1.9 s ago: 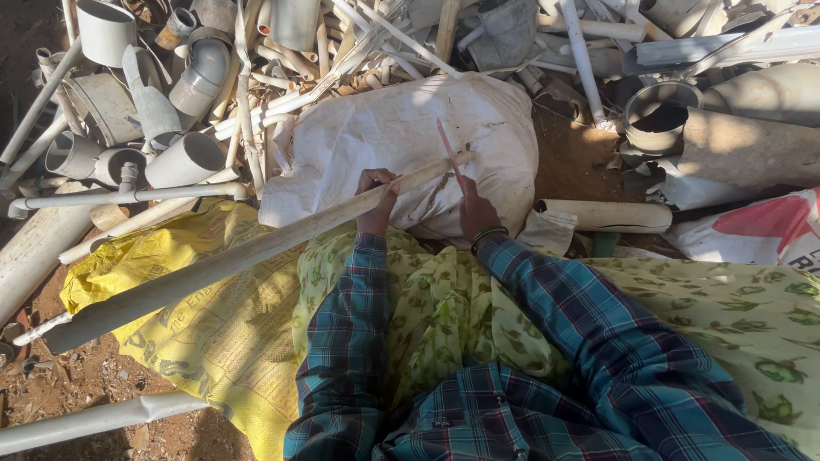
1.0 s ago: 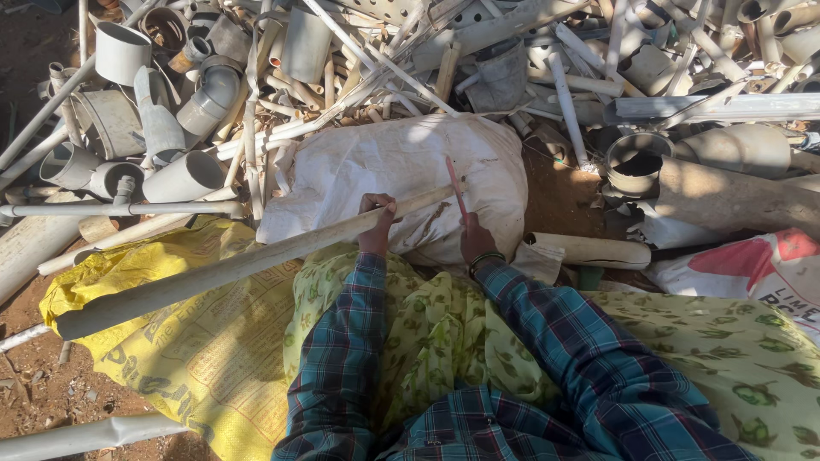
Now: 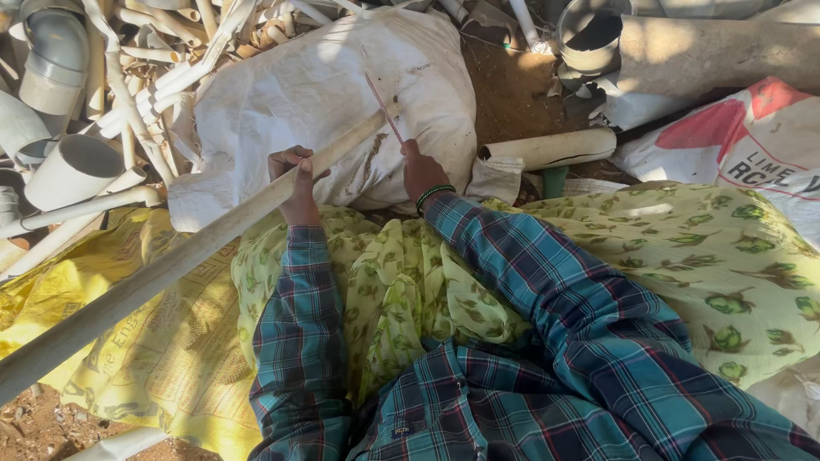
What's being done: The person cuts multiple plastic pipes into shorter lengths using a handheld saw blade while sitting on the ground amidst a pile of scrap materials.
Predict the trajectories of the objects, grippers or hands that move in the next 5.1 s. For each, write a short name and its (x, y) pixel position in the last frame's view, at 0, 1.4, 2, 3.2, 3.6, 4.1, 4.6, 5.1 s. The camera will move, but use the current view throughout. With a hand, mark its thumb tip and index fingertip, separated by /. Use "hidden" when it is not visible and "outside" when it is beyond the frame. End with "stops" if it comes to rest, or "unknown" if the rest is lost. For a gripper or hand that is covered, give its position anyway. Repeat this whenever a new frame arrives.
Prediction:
long off-white plastic pipe with a broken end: (199, 248) (214, 253) (220, 337) (126, 179) (140, 189) (145, 189) (141, 199) (148, 203)
red saw blade: (387, 114) (365, 136) (366, 119) (369, 116) (370, 117) (410, 110) (396, 116) (349, 109)
left hand: (309, 158)/(298, 158) (321, 168)/(316, 171) (334, 169)/(313, 166) (300, 117)/(298, 112) (303, 115)/(303, 116) (317, 122)/(309, 115) (320, 119)/(311, 117) (337, 129)/(327, 121)
right hand: (403, 160)/(402, 146) (389, 178)/(388, 151) (388, 174)/(383, 139) (387, 159)/(387, 125) (388, 162)/(386, 131) (412, 152)/(417, 122) (398, 159)/(404, 127) (382, 167)/(378, 132)

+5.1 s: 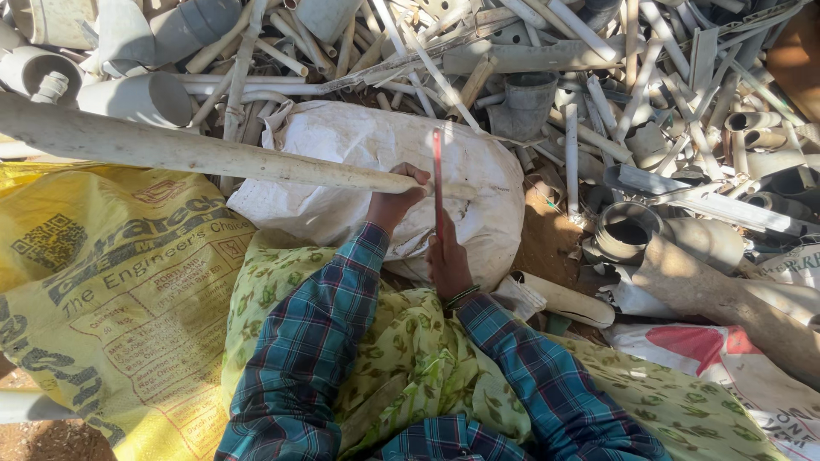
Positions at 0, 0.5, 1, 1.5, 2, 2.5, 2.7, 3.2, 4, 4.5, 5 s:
long off-white plastic pipe with a broken end: (237, 159) (240, 136) (240, 137) (242, 146) (244, 147) (229, 129) (246, 135) (271, 158) (274, 187) (281, 190) (267, 163)
red saw blade: (438, 186) (428, 190) (446, 200) (467, 221) (463, 219) (447, 208) (438, 200) (476, 211) (464, 199) (476, 210) (473, 205)
left hand: (424, 194)/(422, 184) (418, 174)/(411, 178) (414, 171)/(407, 178) (416, 175)/(407, 180) (414, 177)/(406, 182) (405, 172)/(396, 159) (408, 176)/(403, 163) (432, 194)/(431, 182) (431, 212)/(432, 202) (431, 208)/(431, 195) (419, 192)/(401, 140)
right hand: (439, 241)/(448, 214) (434, 235)/(441, 210) (445, 242)/(445, 231) (455, 248)/(452, 239) (446, 246)/(447, 240) (441, 241)/(443, 236) (439, 243)/(441, 227) (469, 239)/(466, 236) (461, 237)/(460, 234) (467, 239)/(465, 234) (465, 236)/(468, 228)

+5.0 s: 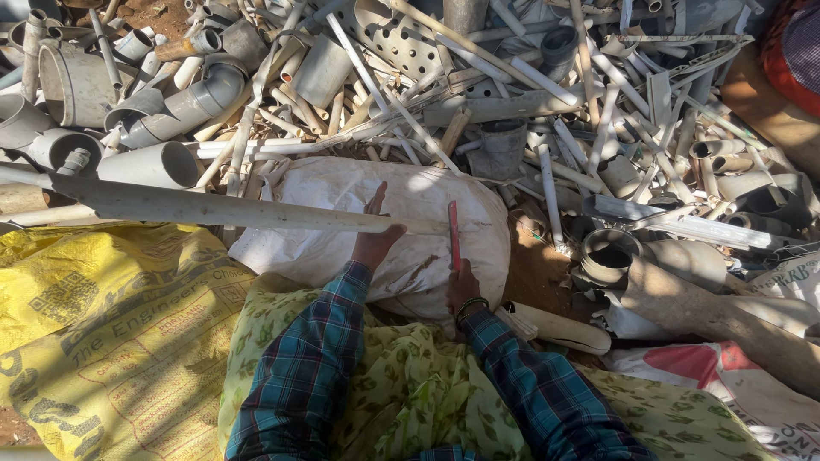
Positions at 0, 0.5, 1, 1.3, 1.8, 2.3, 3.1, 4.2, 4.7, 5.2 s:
long off-white plastic pipe with a broken end: (259, 214) (258, 218) (268, 220) (257, 210) (266, 214) (276, 222) (256, 215) (278, 165) (242, 237) (292, 213)
red saw blade: (455, 241) (445, 240) (432, 228) (453, 246) (454, 254) (440, 244) (447, 251) (436, 223) (443, 223) (439, 237)
left hand: (403, 232)/(382, 186) (403, 233)/(384, 187) (412, 232)/(395, 188) (404, 231)/(390, 192) (410, 231)/(396, 197) (411, 233)/(398, 197) (403, 230)/(388, 195) (408, 218)/(396, 178) (408, 210)/(401, 183) (412, 221)/(414, 207)
right hand: (450, 271)/(453, 264) (446, 271)/(441, 267) (437, 270)/(433, 264) (450, 272)/(448, 269) (435, 284)/(444, 273) (425, 285)/(436, 268) (428, 286)/(437, 274) (426, 261)/(433, 249) (430, 259)/(440, 255) (433, 272)/(442, 263)

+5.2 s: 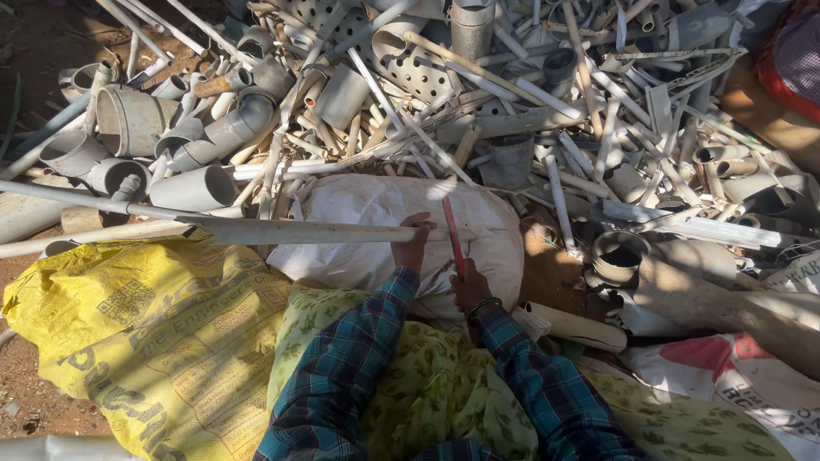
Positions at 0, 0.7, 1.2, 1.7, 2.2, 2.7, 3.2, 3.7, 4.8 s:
long off-white plastic pipe with a broken end: (318, 233) (326, 251) (344, 251) (303, 225) (290, 228) (249, 238) (235, 228) (238, 224) (235, 220)
red saw blade: (455, 241) (455, 240) (461, 236) (418, 219) (404, 213) (416, 241) (429, 241) (426, 243) (383, 231)
left hand: (427, 228)/(428, 215) (430, 240)/(422, 225) (418, 238)/(417, 229) (370, 210)/(371, 209) (370, 210)/(368, 208) (371, 210)/(368, 206) (368, 217)/(366, 210) (352, 217)/(350, 212) (360, 216)/(359, 212)
right hand: (452, 274)/(460, 265) (458, 283)/(462, 256) (472, 280)/(476, 251) (448, 262)/(447, 238) (428, 274)/(432, 247) (429, 286)/(434, 262) (430, 285)/(437, 265) (423, 281)/(427, 265) (405, 282)/(406, 272)

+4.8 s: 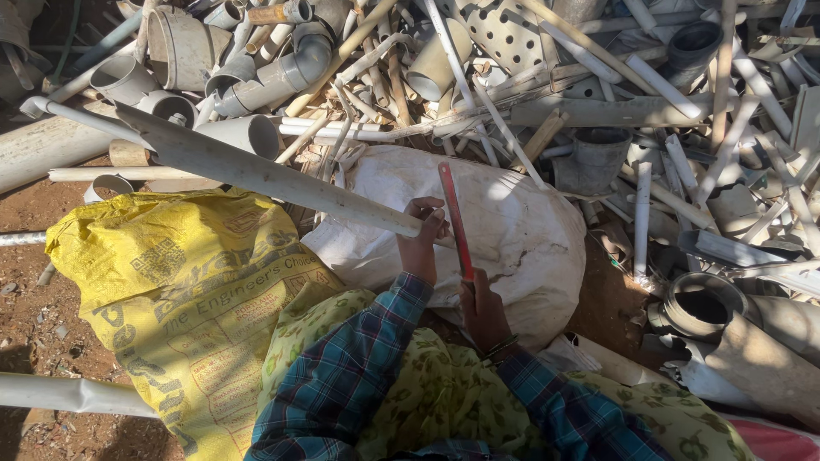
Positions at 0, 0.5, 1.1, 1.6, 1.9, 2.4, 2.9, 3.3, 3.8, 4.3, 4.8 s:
long off-white plastic pipe with a broken end: (301, 190) (297, 194) (304, 189) (297, 180) (287, 179) (282, 178) (297, 167) (294, 172) (309, 147) (293, 165) (302, 150)
red saw blade: (456, 224) (469, 232) (491, 247) (483, 239) (495, 248) (487, 249) (473, 229) (485, 242) (485, 232) (452, 227) (466, 223)
left hand: (438, 213)/(437, 206) (422, 207)/(419, 202) (417, 201)/(415, 195) (429, 202)/(427, 197) (417, 198)/(415, 193) (407, 193)/(404, 189) (436, 202)/(429, 190) (426, 201)/(423, 189) (443, 209)/(431, 179) (427, 204)/(417, 191) (444, 214)/(429, 187)
right hand: (467, 288)/(471, 276) (468, 284)/(474, 273) (477, 287)/(483, 285) (473, 287)/(478, 277) (478, 286)/(490, 273) (470, 291)/(476, 283) (466, 285)/(468, 280) (468, 286)/(472, 284) (469, 283)/(473, 284) (456, 297)/(461, 282) (461, 290)/(464, 275)

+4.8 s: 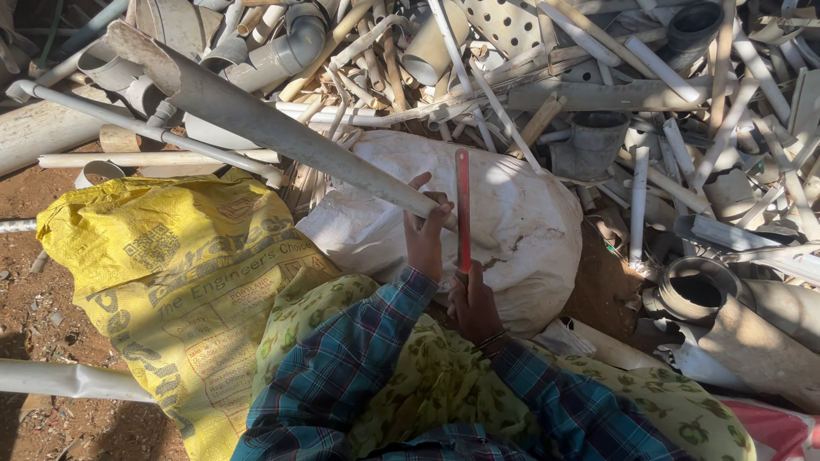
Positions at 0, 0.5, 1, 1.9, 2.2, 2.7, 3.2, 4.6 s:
long off-white plastic pipe with a broken end: (297, 142) (280, 166) (274, 174) (283, 170) (289, 145) (283, 157) (273, 157) (269, 167)
red saw blade: (464, 215) (458, 220) (474, 222) (481, 223) (463, 216) (449, 219) (455, 218) (498, 240)
left hand: (441, 206)/(426, 180) (431, 194)/(432, 185) (430, 200)/(425, 181) (433, 201)/(428, 188) (438, 201)/(431, 184) (422, 197)/(423, 195) (423, 198)/(420, 192) (411, 198)/(404, 189)
right hand: (459, 282)/(462, 268) (455, 285)/(459, 271) (463, 277)/(469, 267) (469, 277)/(475, 268) (458, 283)/(461, 272) (454, 283)/(456, 270) (458, 281)/(463, 267) (472, 281)/(482, 271)

